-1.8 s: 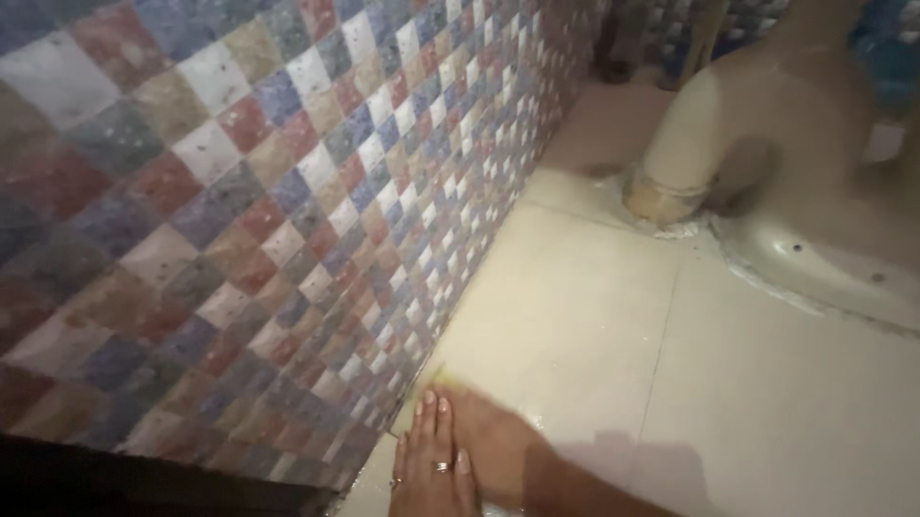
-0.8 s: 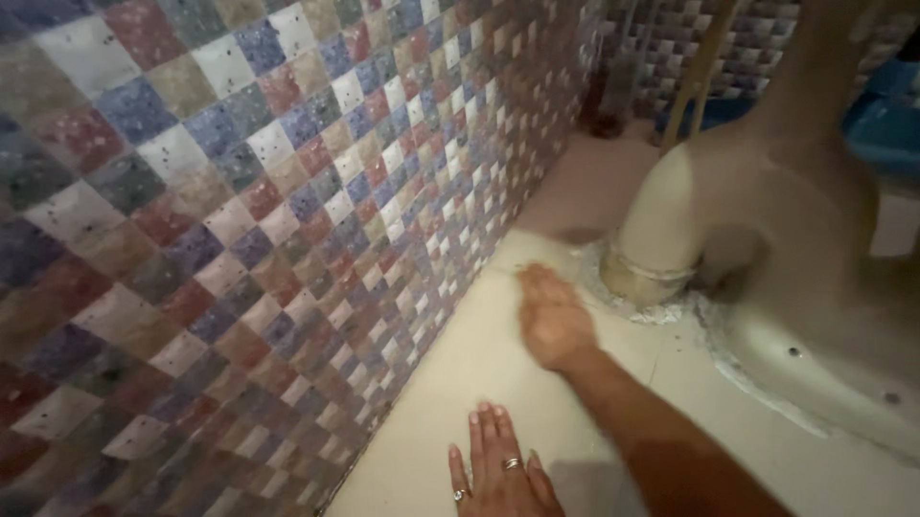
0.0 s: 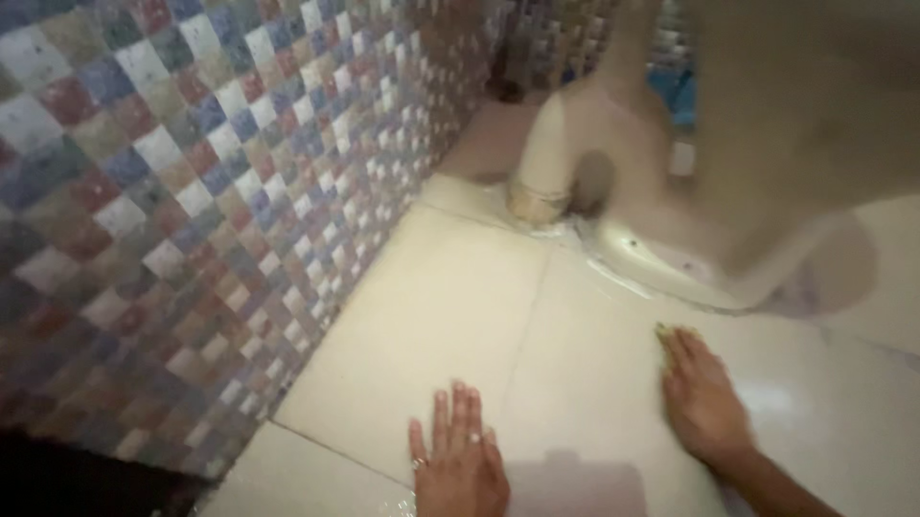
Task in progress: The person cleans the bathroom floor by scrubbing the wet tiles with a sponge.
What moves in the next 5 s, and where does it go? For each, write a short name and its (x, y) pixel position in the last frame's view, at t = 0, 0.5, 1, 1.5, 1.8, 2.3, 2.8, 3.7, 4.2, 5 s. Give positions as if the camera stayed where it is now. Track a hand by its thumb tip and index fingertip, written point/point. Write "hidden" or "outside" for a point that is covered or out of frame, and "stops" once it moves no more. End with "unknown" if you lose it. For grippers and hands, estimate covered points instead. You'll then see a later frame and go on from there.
yellow scrub sponge: (674, 342) (720, 483) outside (745, 362) (869, 476) outside (618, 484) outside outside outside
left hand: (488, 434)/(471, 387) (457, 477)/(439, 424) outside/(510, 468) (659, 504)/(639, 448) outside/(642, 483) outside/(569, 497) outside/(523, 507) outside/(454, 498) outside outside
right hand: (669, 373)/(670, 333) (699, 516)/(687, 459) outside/(739, 492) (740, 387)/(737, 353) (864, 512)/(852, 455) outside outside/(606, 479) outside outside outside

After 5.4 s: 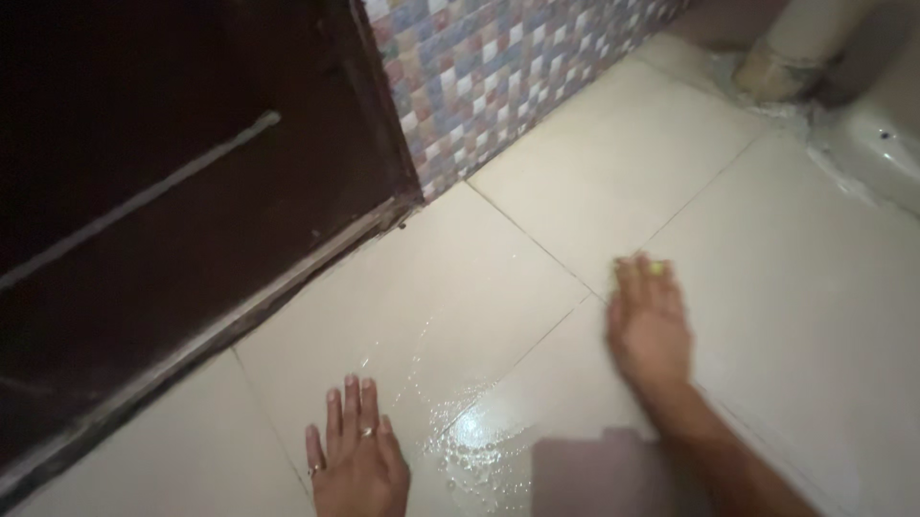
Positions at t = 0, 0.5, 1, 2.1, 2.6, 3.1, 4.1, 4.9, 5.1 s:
yellow scrub sponge: (641, 274) (597, 354) (355, 491) (336, 458) (187, 454) (424, 232) (476, 494) outside outside
left hand: (381, 422)/(362, 380) (359, 475)/(344, 423) (314, 492)/(310, 455) outside outside/(193, 495) (246, 464)/(231, 423) (416, 475)/(412, 413) outside/(691, 491) outside
right hand: (614, 292)/(617, 259) (598, 396)/(591, 385) outside/(339, 504) (349, 504)/(332, 456) (208, 489)/(197, 442) (404, 249)/(418, 216) outside/(459, 489) outside outside

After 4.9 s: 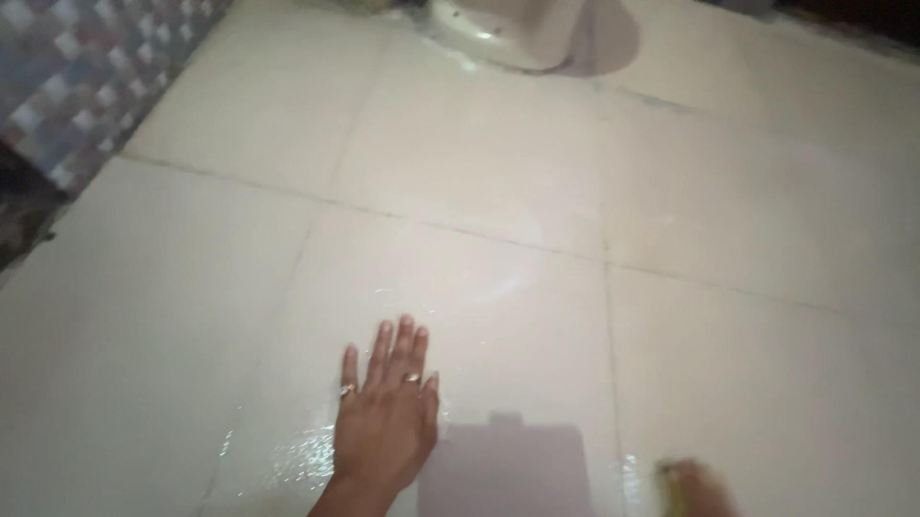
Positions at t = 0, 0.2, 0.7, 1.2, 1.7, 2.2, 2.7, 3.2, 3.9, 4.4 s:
yellow scrub sponge: (680, 481) (718, 392) outside outside outside outside outside (783, 389) (839, 448) outside
left hand: (431, 380)/(420, 320) (481, 417)/(468, 358) (562, 511)/(547, 441) outside outside/(749, 498) (826, 499)/(812, 440) (795, 454)/(769, 402) (793, 451)/(751, 399) (799, 460)/(769, 409) outside
right hand: (654, 466)/(656, 427) (698, 409)/(710, 380) outside/(798, 514) outside outside outside outside (785, 425)/(767, 385) (843, 495)/(835, 441) outside

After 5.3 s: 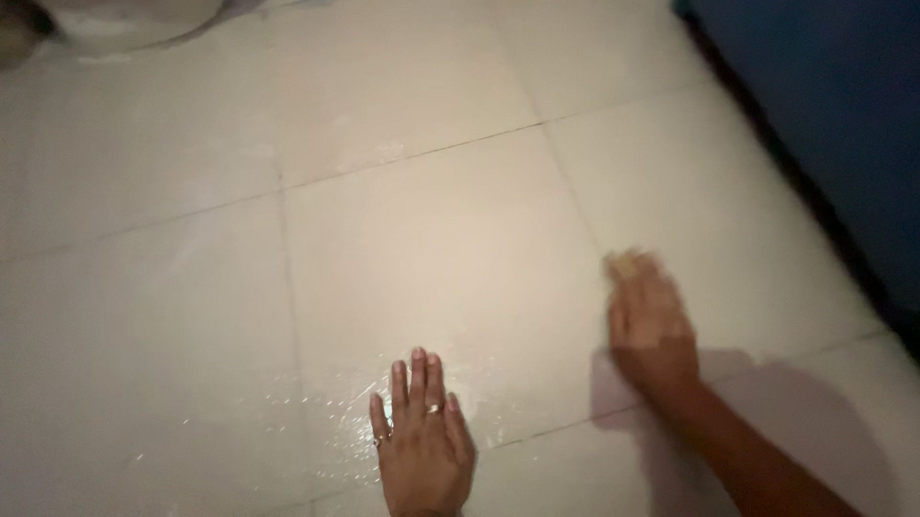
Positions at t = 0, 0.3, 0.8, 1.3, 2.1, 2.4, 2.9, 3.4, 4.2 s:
yellow scrub sponge: (630, 270) (422, 290) (489, 303) (432, 339) (293, 420) outside (263, 414) outside outside
left hand: (447, 401)/(427, 356) (381, 447)/(347, 410) outside/(205, 483) outside outside outside outside outside outside
right hand: (618, 298)/(617, 263) (425, 320)/(411, 289) (469, 330)/(475, 283) (418, 362)/(418, 317) (279, 452)/(292, 406) outside (242, 451)/(261, 389) outside outside

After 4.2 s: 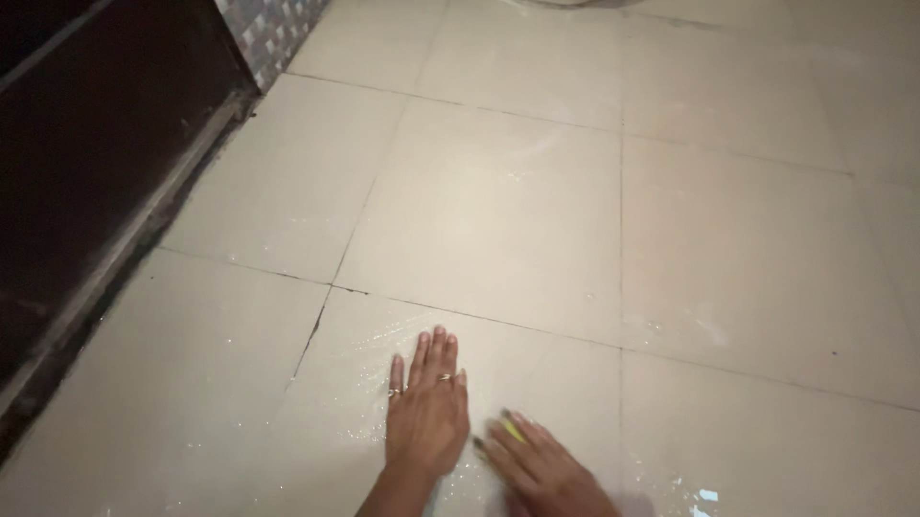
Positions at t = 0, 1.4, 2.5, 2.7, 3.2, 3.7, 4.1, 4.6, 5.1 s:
yellow scrub sponge: (505, 434) (849, 474) outside outside (919, 449) (874, 341) outside (838, 433) (789, 422)
left hand: (462, 376)/(452, 330) (679, 393)/(669, 343) (892, 458)/(907, 403) (879, 456)/(894, 405) (844, 436)/(837, 385) (801, 411)/(786, 370) (791, 410)/(770, 371) (727, 391)/(694, 350) (698, 418)/(664, 373)
right hand: (511, 480)/(497, 437) (840, 500)/(830, 457) outside outside outside/(906, 443) (866, 377)/(854, 345) outside (853, 479)/(822, 428) (786, 468)/(768, 418)

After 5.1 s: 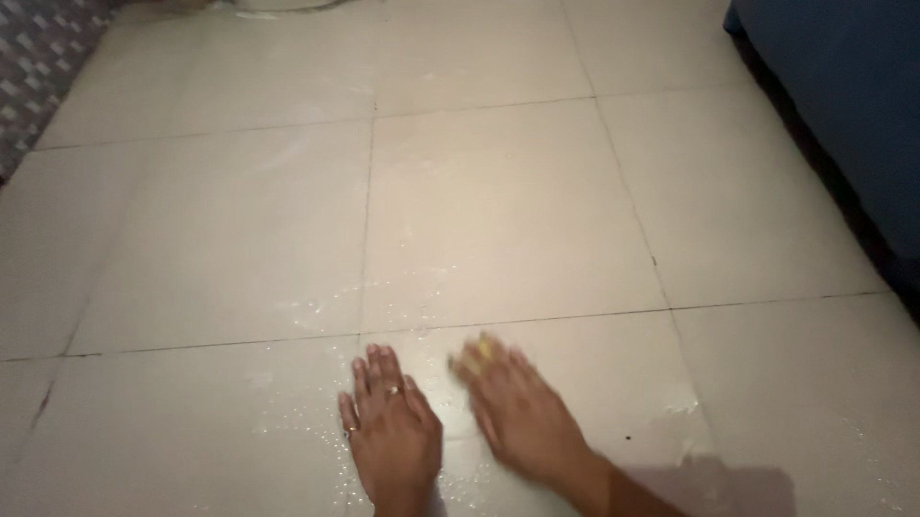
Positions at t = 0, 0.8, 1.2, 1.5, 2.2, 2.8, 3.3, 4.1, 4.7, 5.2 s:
yellow scrub sponge: (479, 359) (501, 392) (522, 283) (434, 378) (488, 359) (470, 383) (680, 328) (861, 473) (861, 497) (748, 438)
left hand: (406, 381)/(382, 349) (396, 388)/(381, 352) (390, 385)/(373, 348) (379, 393)/(363, 359) (374, 397)/(362, 363) (390, 392)/(366, 354) (624, 353)/(611, 309) (694, 353)/(687, 306) (717, 396)/(709, 340) (650, 432)/(636, 379)
right hand: (478, 402)/(461, 362) (503, 429)/(478, 386) (504, 311)/(508, 278) (446, 422)/(419, 384) (492, 378)/(477, 357) (478, 428)/(452, 381) (695, 360)/(699, 327) outside/(842, 456) (863, 511)/(842, 471) (755, 497)/(738, 446)

